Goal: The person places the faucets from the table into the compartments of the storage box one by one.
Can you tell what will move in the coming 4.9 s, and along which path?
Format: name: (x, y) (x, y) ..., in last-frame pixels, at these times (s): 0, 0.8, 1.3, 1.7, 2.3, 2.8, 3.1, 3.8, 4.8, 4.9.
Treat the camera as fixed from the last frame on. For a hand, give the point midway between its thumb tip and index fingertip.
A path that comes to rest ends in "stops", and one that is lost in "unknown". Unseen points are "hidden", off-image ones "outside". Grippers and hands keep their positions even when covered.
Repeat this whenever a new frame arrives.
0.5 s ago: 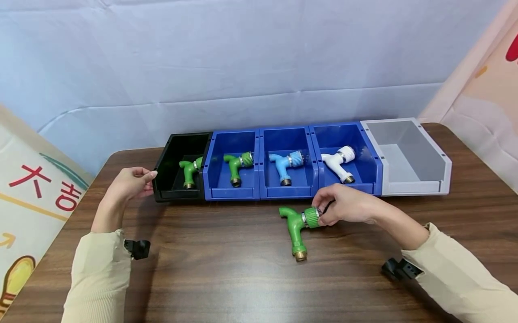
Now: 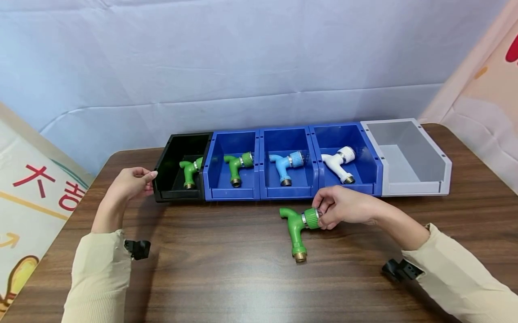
green faucet with brass thread: (297, 225) (297, 225) (301, 226) (307, 226) (318, 222) (334, 216) (344, 212) (368, 203) (400, 189) (403, 186)
right hand: (323, 218) (322, 218) (325, 216) (330, 214) (340, 208) (355, 199) (367, 194) (394, 185) (427, 170) (429, 167)

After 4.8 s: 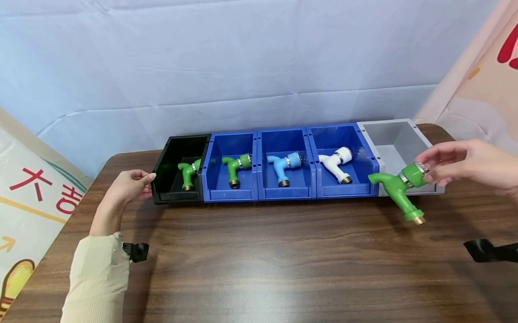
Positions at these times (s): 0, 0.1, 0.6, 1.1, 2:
green faucet with brass thread: (397, 188) (399, 186) (410, 175) (416, 165) (407, 152)
right hand: (423, 169) (425, 166) (443, 156) (446, 143) (432, 131)

